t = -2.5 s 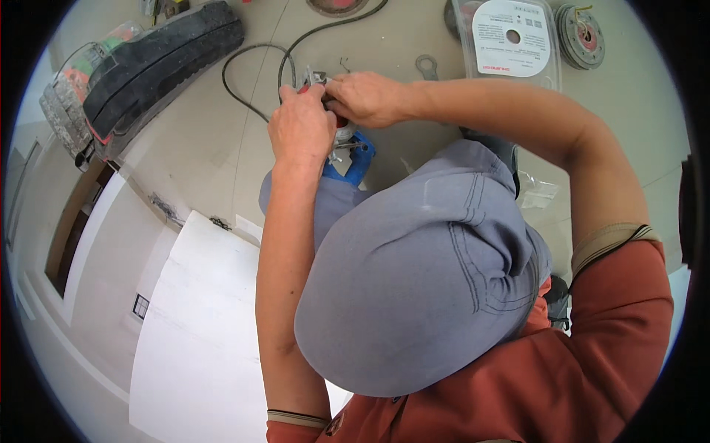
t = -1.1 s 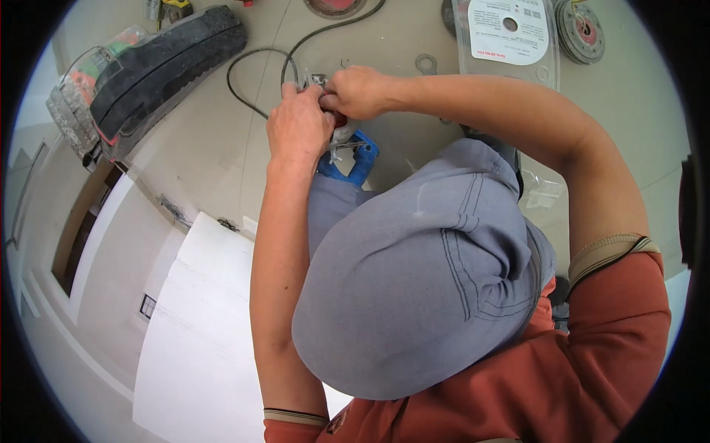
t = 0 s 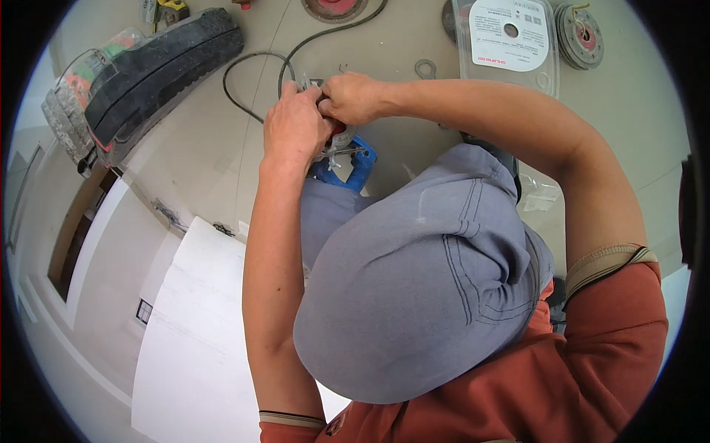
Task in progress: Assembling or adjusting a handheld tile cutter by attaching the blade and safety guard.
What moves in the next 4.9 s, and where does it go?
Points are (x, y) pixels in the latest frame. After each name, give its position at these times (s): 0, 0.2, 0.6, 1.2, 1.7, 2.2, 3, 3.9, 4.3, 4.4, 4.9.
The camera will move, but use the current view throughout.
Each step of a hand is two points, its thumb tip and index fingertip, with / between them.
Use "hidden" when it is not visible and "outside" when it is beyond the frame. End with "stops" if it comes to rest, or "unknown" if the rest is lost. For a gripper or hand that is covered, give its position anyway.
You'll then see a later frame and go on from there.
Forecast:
tile cutter with blue handle: (339, 140) (338, 140) (340, 140) (340, 137) (340, 139) (341, 138) (341, 137) (333, 138) (341, 138) (341, 136) (343, 118)
red cutting blade: (337, 126) (336, 127) (338, 124) (338, 123) (339, 125) (339, 124) (340, 123) (330, 121) (321, 111) (320, 112) (327, 98)
left hand: (333, 121)/(319, 102) (332, 119)/(319, 101) (330, 119)/(318, 101) (329, 118)/(319, 99) (324, 122)/(318, 102) (326, 123)/(319, 102) (326, 114)/(321, 102) (318, 114)/(313, 89) (329, 124)/(300, 88) (332, 123)/(296, 90) (331, 115)/(311, 98)
right hand: (323, 110)/(334, 108) (321, 108)/(334, 108) (321, 105)/(332, 110) (325, 111)/(336, 103) (329, 112)/(341, 109) (327, 114)/(342, 114) (328, 114)/(343, 115) (335, 117)/(337, 112) (337, 116)/(330, 101) (337, 115)/(330, 102) (347, 109)/(341, 95)

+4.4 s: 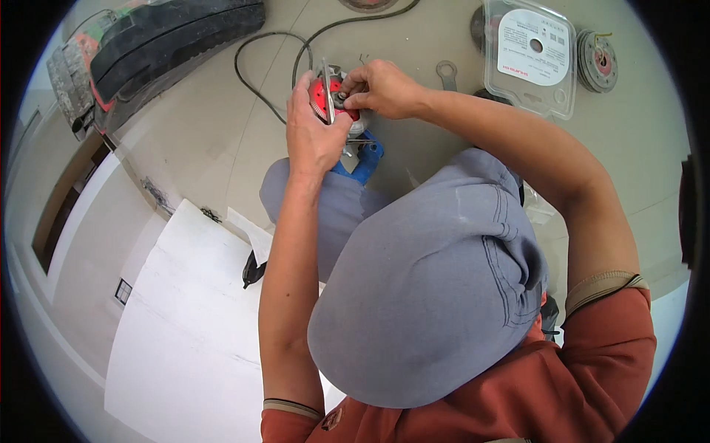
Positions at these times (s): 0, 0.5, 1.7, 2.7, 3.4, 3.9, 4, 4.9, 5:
tile cutter with blue handle: (353, 126) (356, 108) (358, 116) (356, 111) (354, 120) (357, 120) (356, 120) (346, 111) (349, 112)
flat metal ring wrench: (448, 84) (448, 84) (385, 98) (348, 125) (335, 125) (334, 128) stops
T-handle socket wrench: (371, 74) (371, 74) (371, 74) (371, 74) (367, 90) (385, 88) (378, 77) (345, 90) (344, 89)
left hand: (346, 112)/(312, 74) (345, 103)/(326, 84) (337, 108)/(318, 90) (330, 146)/(307, 138) (344, 144)/(328, 133) (347, 142)/(330, 128) (345, 142)/(329, 127) (350, 138)/(330, 120) (349, 137)/(330, 119)
right hand: (350, 105)/(344, 91) (361, 100)/(356, 86) (388, 95)/(393, 101) (345, 125)/(356, 150) (384, 91)/(379, 83) (401, 82)/(401, 79) (400, 76)/(406, 73) (369, 87)/(366, 74) (367, 84)/(362, 75)

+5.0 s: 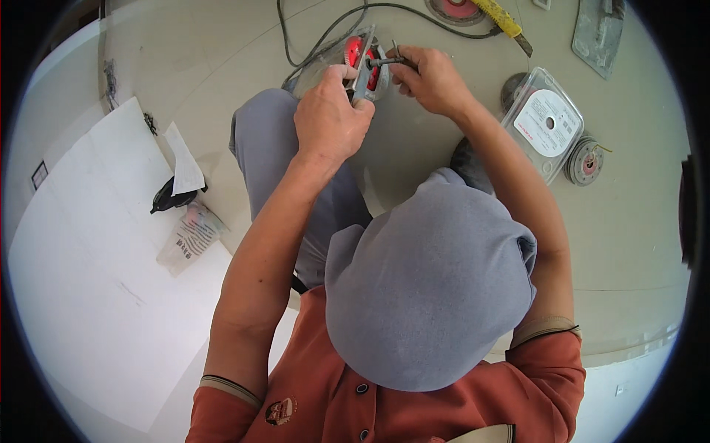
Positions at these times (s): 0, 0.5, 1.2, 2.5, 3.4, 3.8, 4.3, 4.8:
tile cutter with blue handle: (364, 83) (361, 82) (363, 82) (364, 75) (363, 82) (360, 75) (341, 63) (354, 70)
flat metal ring wrench: (362, 85) (360, 87) (363, 87) (366, 80) (359, 83) (362, 81) (374, 74) hidden
left hand: (357, 103)/(347, 78) (358, 103)/(343, 72) (360, 103)/(342, 69) (361, 94)/(348, 75) (355, 95)/(347, 71) (353, 94)/(346, 78) (360, 92)/(355, 73) (387, 100)/(370, 71)
right hand: (395, 70)/(393, 60) (392, 68)/(387, 55) (399, 67)/(389, 53) (395, 64)/(393, 54) (398, 66)/(390, 48) (403, 80)/(383, 69) (401, 62)/(384, 49) (420, 52)/(419, 47)

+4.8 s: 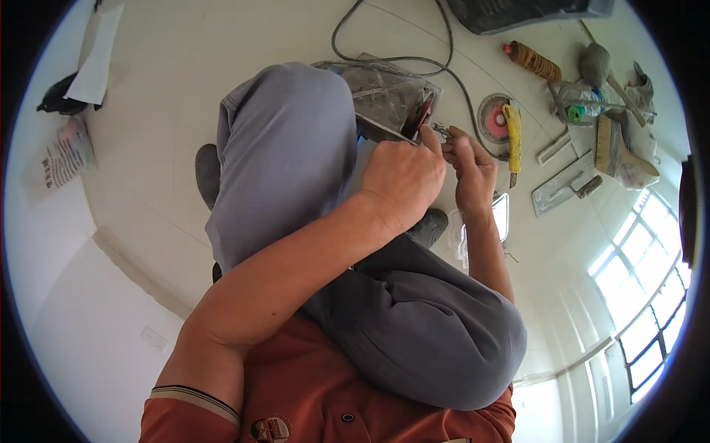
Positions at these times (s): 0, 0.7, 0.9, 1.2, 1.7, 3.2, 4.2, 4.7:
tile cutter with blue handle: (388, 102) (394, 106) (397, 107) (396, 105) (396, 106) (390, 134) (374, 123) (377, 129)
T-handle socket wrench: (442, 132) (453, 150) (456, 154) (453, 153) (442, 142) (393, 200) stops
left hand: (420, 165)/(421, 128) (430, 179)/(432, 138) (428, 179)/(432, 138) (428, 177)/(430, 136) (428, 180)/(427, 173) (434, 106)/(403, 95) (416, 96)/(388, 84) (414, 100)/(386, 87)
right hand: (458, 140)/(452, 130) (454, 154)/(465, 130) (450, 157)/(451, 142) (452, 156)/(446, 141) (449, 155)/(446, 141) (409, 130)/(419, 114) (394, 113)/(409, 103) (401, 119)/(416, 107)

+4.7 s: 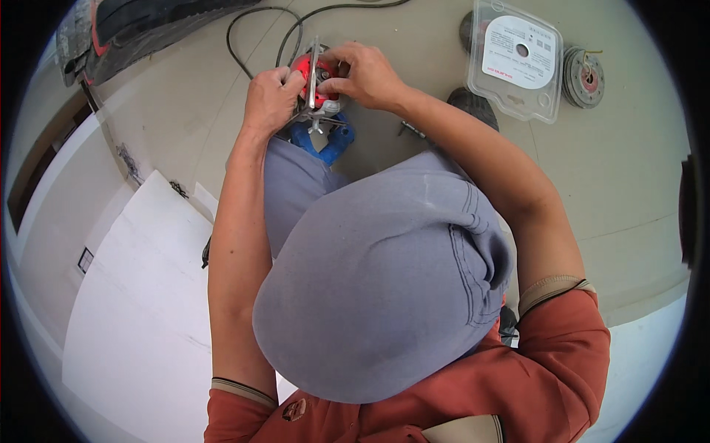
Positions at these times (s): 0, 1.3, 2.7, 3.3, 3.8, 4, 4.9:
left hand: (300, 74)/(291, 88) (301, 64)/(305, 55) (301, 69)/(295, 53) (308, 64)/(304, 52) (310, 67)/(309, 62) stops
right hand: (322, 86)/(323, 65) (326, 85)/(326, 72) (320, 74)/(332, 69) (328, 79)/(328, 70) (321, 72)/(332, 73) (321, 73)/(336, 72) (327, 72)/(338, 79)

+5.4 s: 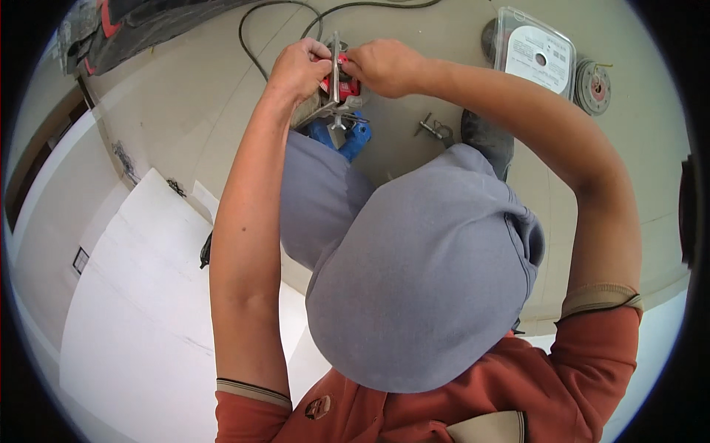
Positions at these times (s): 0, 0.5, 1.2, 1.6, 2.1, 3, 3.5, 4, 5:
red cutting blade: (341, 79) (342, 79) (341, 80) (338, 81) (338, 80) (335, 80) (328, 79) (324, 80) (325, 86)
left hand: (328, 64)/(326, 59) (330, 65)/(327, 60) (328, 66)/(325, 61) (326, 66)/(323, 62) (328, 66)/(325, 62) (323, 67)/(321, 63) (318, 65)/(314, 57) stops
right hand: (347, 71)/(356, 74) (343, 71)/(354, 72) (349, 69)/(347, 64) (350, 73)/(345, 62) (347, 70)/(344, 63) (362, 61)/(351, 63) (351, 55)/(342, 56) (355, 65)/(349, 62) (340, 78)/(331, 67)

